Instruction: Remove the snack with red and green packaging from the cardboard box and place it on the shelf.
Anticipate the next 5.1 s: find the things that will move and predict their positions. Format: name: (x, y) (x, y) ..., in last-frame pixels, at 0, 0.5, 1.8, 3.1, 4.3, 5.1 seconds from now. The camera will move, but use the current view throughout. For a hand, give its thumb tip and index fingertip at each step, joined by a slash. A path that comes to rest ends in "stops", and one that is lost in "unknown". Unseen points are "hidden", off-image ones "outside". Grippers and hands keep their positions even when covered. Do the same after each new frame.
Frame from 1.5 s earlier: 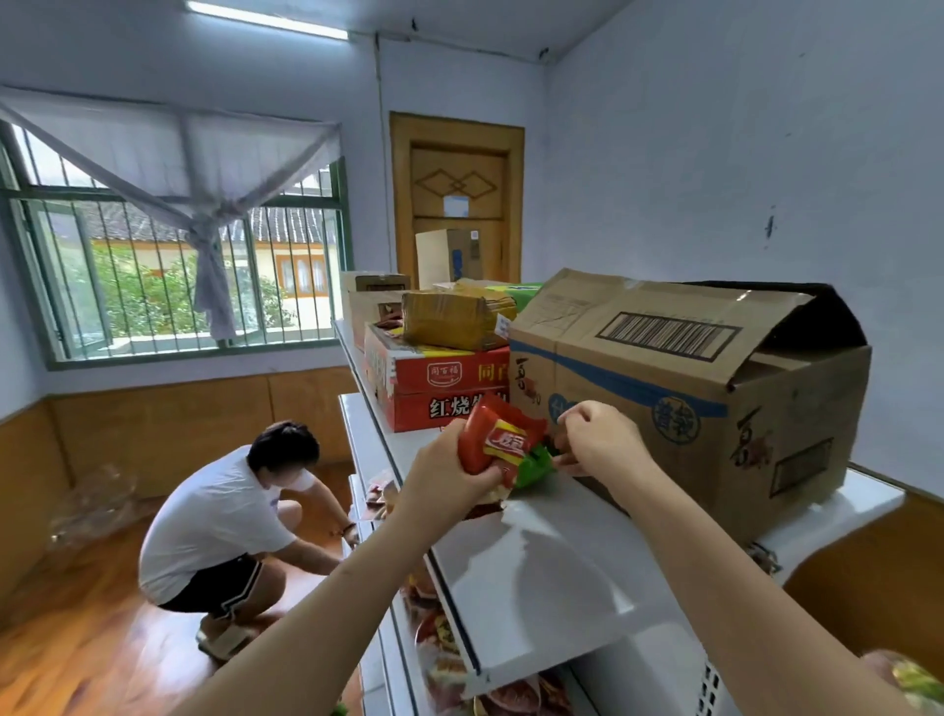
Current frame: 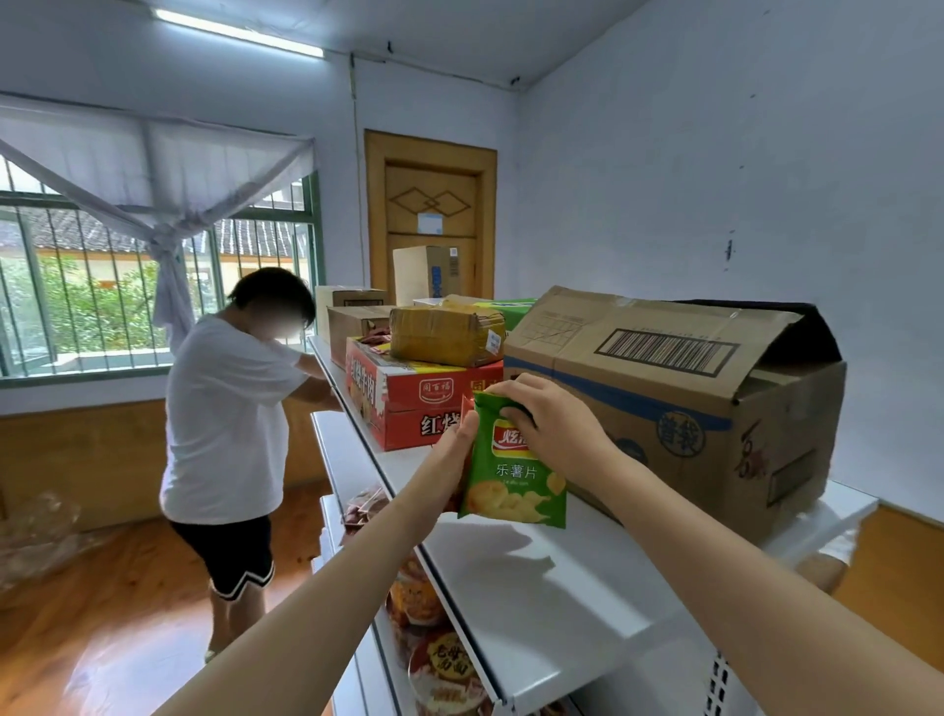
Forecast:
green chip bag: (513, 469) (507, 453) outside hidden hidden hidden
left hand: (484, 414)/(498, 424) (513, 452)/(491, 429) (904, 517)/(931, 531) unknown
right hand: (501, 406)/(484, 384) (507, 417)/(556, 362) outside unknown

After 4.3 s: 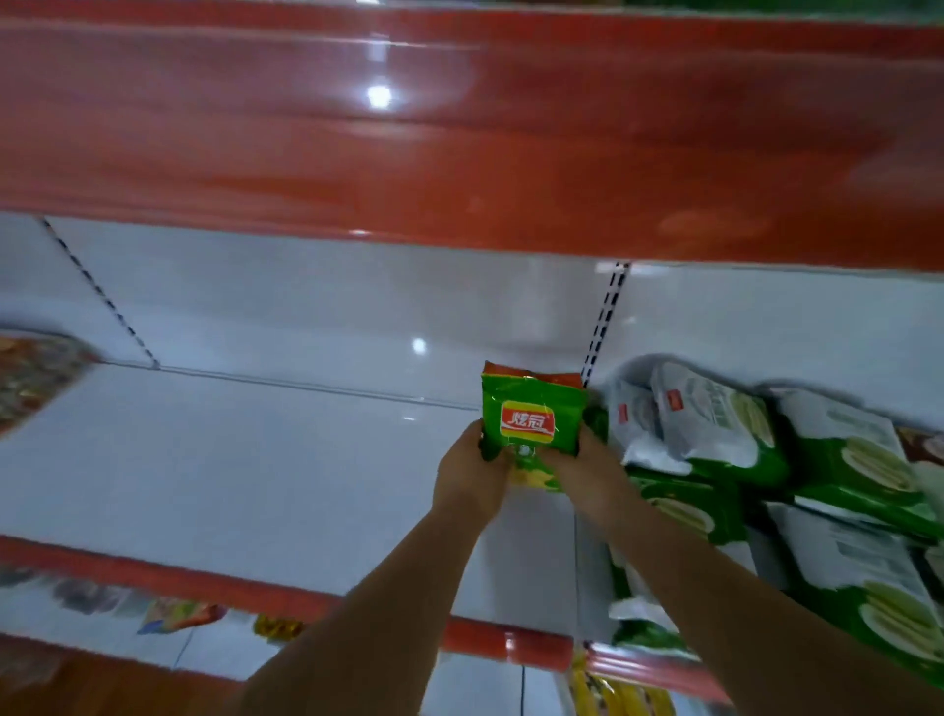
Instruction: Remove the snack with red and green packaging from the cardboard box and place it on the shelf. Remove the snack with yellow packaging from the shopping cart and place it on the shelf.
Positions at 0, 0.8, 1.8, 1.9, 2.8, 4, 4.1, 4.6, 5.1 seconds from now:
green chip bag: (531, 428) (540, 439) (540, 461) (540, 461) hidden hidden hidden hidden hidden
red chip bag: (534, 375) (541, 388) (535, 347) (535, 347) hidden hidden hidden hidden hidden
left hand: (512, 443)/(508, 429) (519, 465)/(523, 433) (537, 525)/(503, 438) (613, 696)/(547, 452) unknown
right hand: (531, 450)/(535, 420) (558, 477)/(585, 421) (682, 564)/(768, 464) outside unknown

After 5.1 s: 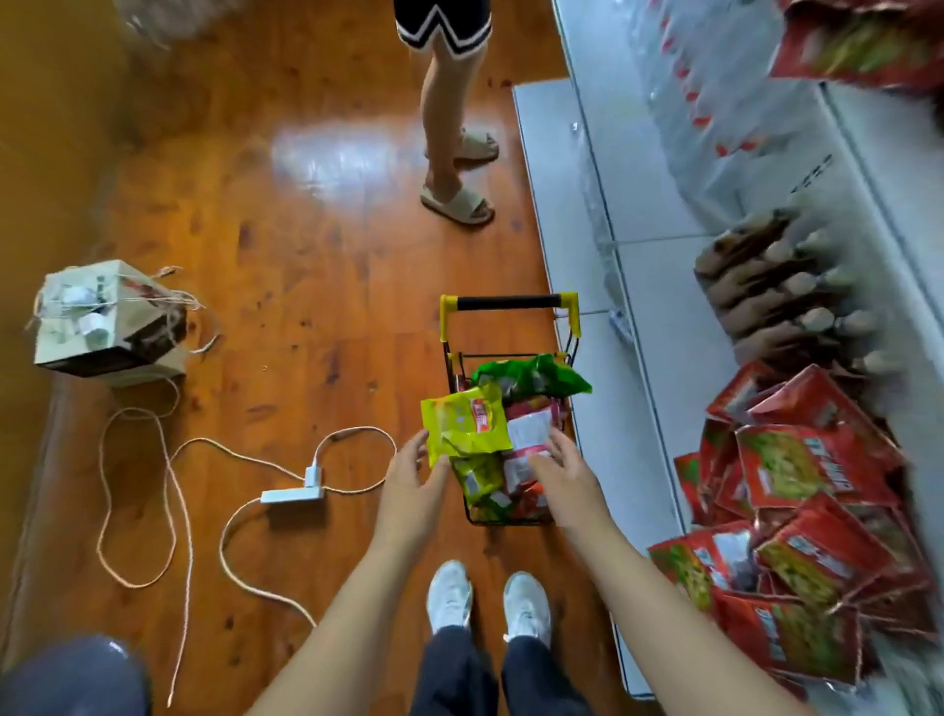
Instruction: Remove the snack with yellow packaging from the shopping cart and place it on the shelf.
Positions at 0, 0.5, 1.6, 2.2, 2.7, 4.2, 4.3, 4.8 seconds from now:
yellow chip bag: (465, 422) (473, 430) (550, 448) (543, 427) (541, 429) (575, 498) (615, 560) hidden
pink chip bag: (531, 428) (531, 428) (531, 428) (507, 407) (493, 402) (506, 382) (539, 386) hidden
left hand: (446, 455)/(430, 429) (463, 410)/(457, 402) (518, 487)/(511, 412) (512, 463)/(493, 386) (490, 419)/(501, 427) (589, 447)/(564, 415) (666, 525)/(611, 446) unknown
right hand: (530, 453)/(547, 427) (469, 436)/(469, 434) (563, 433)/(559, 437) (563, 417)/(555, 421) (562, 424)/(539, 424) (572, 465)/(592, 429) (695, 500)/(668, 480) unknown

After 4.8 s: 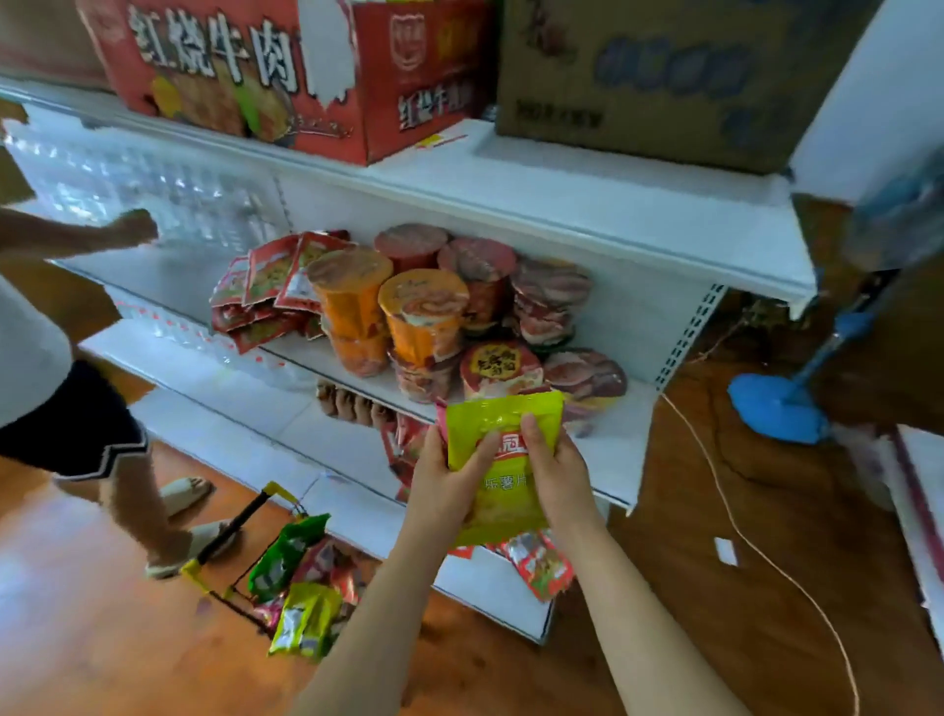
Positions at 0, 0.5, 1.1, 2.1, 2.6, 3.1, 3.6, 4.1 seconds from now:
yellow chip bag: (501, 465) outside outside outside outside outside outside outside
pink chip bag: (443, 421) outside outside outside outside outside outside outside
left hand: (502, 434)/(482, 422) outside outside outside outside outside outside outside
right hand: (526, 419)/(515, 421) outside outside outside outside outside outside outside

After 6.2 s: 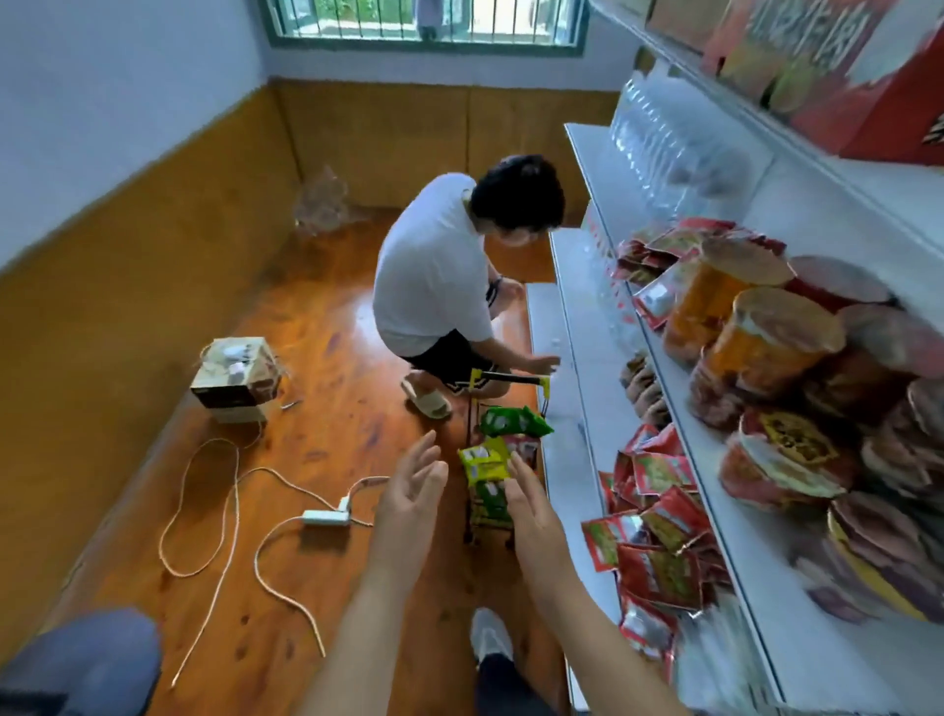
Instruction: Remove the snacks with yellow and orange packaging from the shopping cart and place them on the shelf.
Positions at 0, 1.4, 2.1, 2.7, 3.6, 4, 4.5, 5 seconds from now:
yellow chip bag: (485, 461) (490, 459) (502, 459) (502, 456) (503, 370) (569, 374) outside hidden
orange chip bag: hidden (519, 479) (516, 463) (477, 439) (506, 335) (586, 325) outside hidden
left hand: (440, 468)/(437, 436) (487, 465)/(475, 463) (494, 475)/(496, 462) (505, 440)/(502, 448) (501, 349)/(502, 360) (569, 349)/(571, 358) outside unknown
right hand: (507, 476)/(508, 448) (515, 476)/(523, 477) (512, 436)/(514, 454) (503, 441)/(505, 447) (517, 361)/(520, 365) (603, 364)/(599, 368) outside unknown

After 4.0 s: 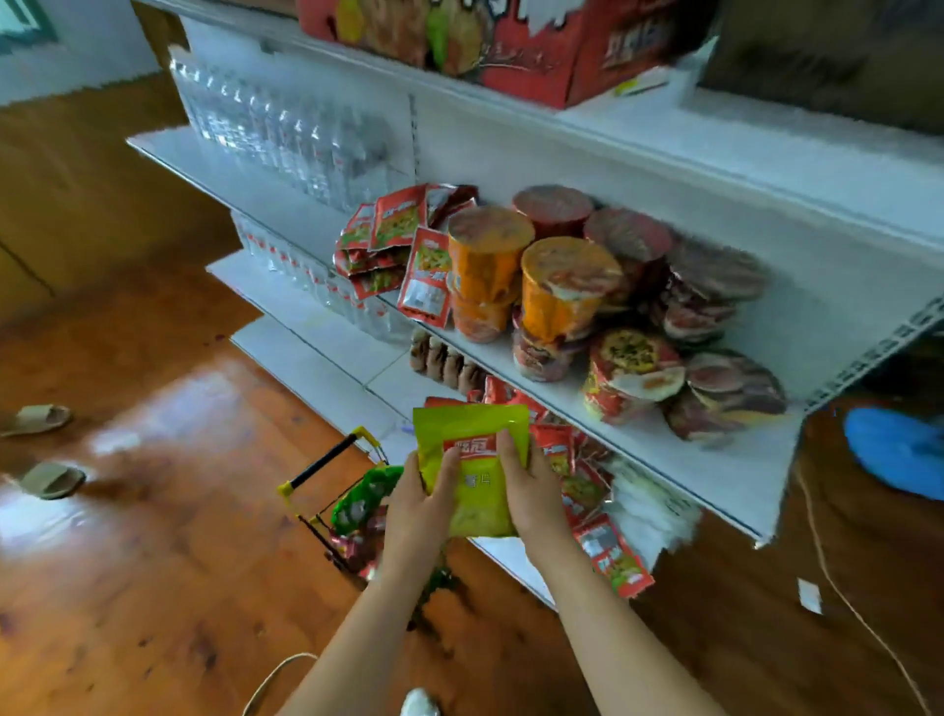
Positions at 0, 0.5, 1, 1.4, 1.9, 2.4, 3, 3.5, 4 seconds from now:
yellow chip bag: (474, 466) outside outside outside outside outside outside outside outside
orange chip bag: (444, 402) outside outside outside outside outside outside outside hidden
left hand: (459, 447)/(454, 445) outside outside outside outside outside outside outside outside
right hand: (500, 431)/(494, 434) outside outside outside outside outside outside outside outside

